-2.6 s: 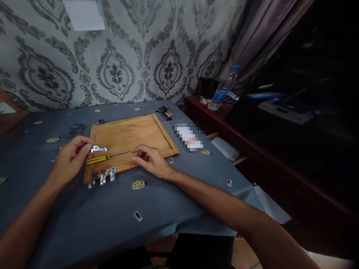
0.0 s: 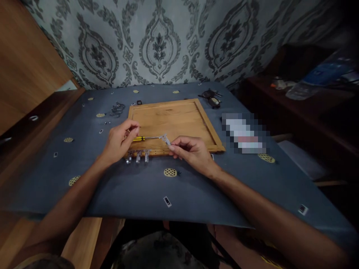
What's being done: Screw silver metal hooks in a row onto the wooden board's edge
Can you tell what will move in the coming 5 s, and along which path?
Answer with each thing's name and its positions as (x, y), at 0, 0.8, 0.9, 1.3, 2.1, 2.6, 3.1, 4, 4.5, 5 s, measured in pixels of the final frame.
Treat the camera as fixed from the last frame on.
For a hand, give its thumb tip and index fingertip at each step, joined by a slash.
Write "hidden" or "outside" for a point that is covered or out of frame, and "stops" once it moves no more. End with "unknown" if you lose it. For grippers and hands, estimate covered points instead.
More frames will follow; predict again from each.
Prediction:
silver metal hook: (166, 140) (160, 151) (160, 151) (159, 153) stops
left hand: (138, 129)/(141, 128) (161, 165)/(158, 149) (162, 166)/(158, 150) (162, 165)/(157, 152) (160, 165)/(156, 153) (160, 165)/(156, 153) (159, 167)/(154, 148) (160, 165)/(155, 153) stops
right hand: (167, 146)/(170, 152) (157, 156)/(159, 164) (157, 157)/(160, 165) (157, 158)/(160, 166) (157, 159)/(159, 168) (166, 157)/(159, 156) (165, 159)/(155, 155) (167, 158)/(156, 153) (167, 159)/(157, 155) (168, 160)/(158, 157)

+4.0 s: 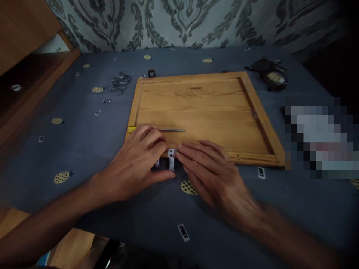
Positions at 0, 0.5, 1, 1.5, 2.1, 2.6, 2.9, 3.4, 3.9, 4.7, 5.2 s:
yellow and black screwdriver: (162, 130) (162, 130) (162, 130) (162, 130) (162, 130) (162, 130) (162, 130) (162, 130) (157, 129) (151, 115) (164, 130)
left hand: (173, 172)/(167, 154) (175, 171)/(169, 153) (175, 171)/(171, 152) (177, 170)/(171, 151) (176, 170)/(171, 152) (176, 170)/(171, 151) (176, 172)/(170, 151) (170, 158)/(165, 136) (146, 131)/(146, 128) (144, 115)/(138, 113) (152, 133)/(151, 129)
right hand: (186, 166)/(170, 157) (186, 168)/(171, 159) (188, 170)/(172, 161) (188, 169)/(173, 163) (190, 170)/(171, 165) (187, 172)/(170, 170) stops

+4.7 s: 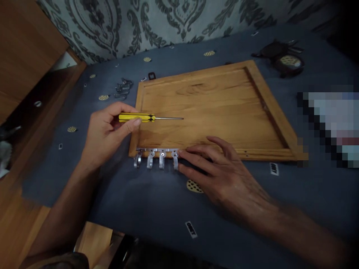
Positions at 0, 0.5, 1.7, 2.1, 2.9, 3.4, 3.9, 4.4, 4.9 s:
yellow and black screwdriver: (152, 118) (166, 130) (170, 126) stops
small silver screw: hidden hidden hidden hidden (137, 112) (175, 148) stops
left hand: (145, 119)/(140, 117) (155, 134)/(154, 131) (115, 108)/(111, 102) (117, 110)/(113, 103) (135, 111)/(136, 115) (172, 143)/(169, 149) (173, 145)/(170, 150) (175, 145)/(169, 150) (178, 148)/(171, 151)

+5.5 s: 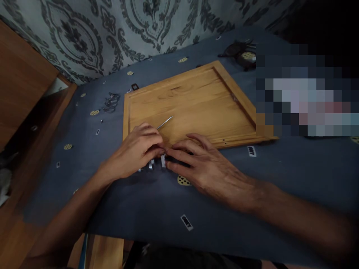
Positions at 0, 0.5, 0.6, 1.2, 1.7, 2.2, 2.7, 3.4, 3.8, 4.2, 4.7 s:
yellow and black screwdriver: (158, 128) (158, 128) (158, 128) (158, 128) (158, 128) (158, 128) (158, 128) (158, 128) (153, 133) (153, 133) (150, 132)
left hand: (166, 148)/(160, 153) (160, 145)/(156, 147) (163, 148)/(156, 149) (162, 149)/(159, 151) (164, 148)/(157, 150) (159, 144)/(161, 144) (162, 148)/(158, 149) (158, 144)/(159, 145) (145, 138)/(145, 140) (141, 140)/(139, 140) (140, 139)/(137, 139)

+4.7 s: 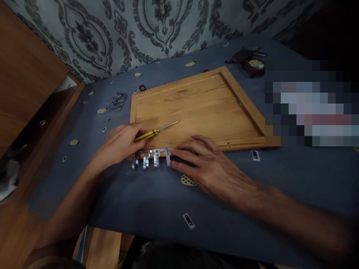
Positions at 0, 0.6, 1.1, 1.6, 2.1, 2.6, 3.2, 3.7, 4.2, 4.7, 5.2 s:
yellow and black screwdriver: (156, 132) (146, 121) (148, 133) (148, 133) (148, 133) (150, 133) (151, 131) (150, 132) (151, 129) stops
left hand: (146, 138)/(143, 138) (132, 95)/(131, 98) (140, 119)/(140, 116) (141, 120)/(140, 116) (141, 121)/(142, 116) (144, 123)/(147, 115) (162, 131)/(150, 123) (159, 132)/(150, 118) (165, 137)/(154, 113) (160, 136)/(157, 99) (161, 131)/(158, 96)

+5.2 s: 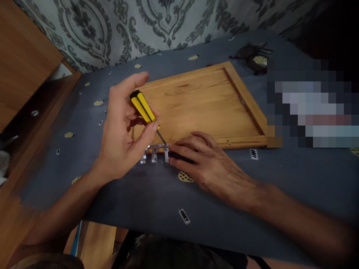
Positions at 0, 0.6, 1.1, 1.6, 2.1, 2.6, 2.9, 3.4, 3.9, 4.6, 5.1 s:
yellow and black screwdriver: (151, 120) (153, 120) (152, 120) (148, 117) (152, 119) (154, 122) (156, 122) (155, 121) (154, 121) (152, 121) (159, 135)
left hand: (161, 125)/(160, 84) (159, 122)/(158, 80) (171, 137)/(159, 83) (163, 127)/(151, 83) (169, 135)/(155, 85) (175, 140)/(162, 89) (163, 131)/(165, 90) (162, 131)/(168, 89) (161, 129)/(166, 87) (162, 131)/(158, 93) (163, 141)/(176, 114)

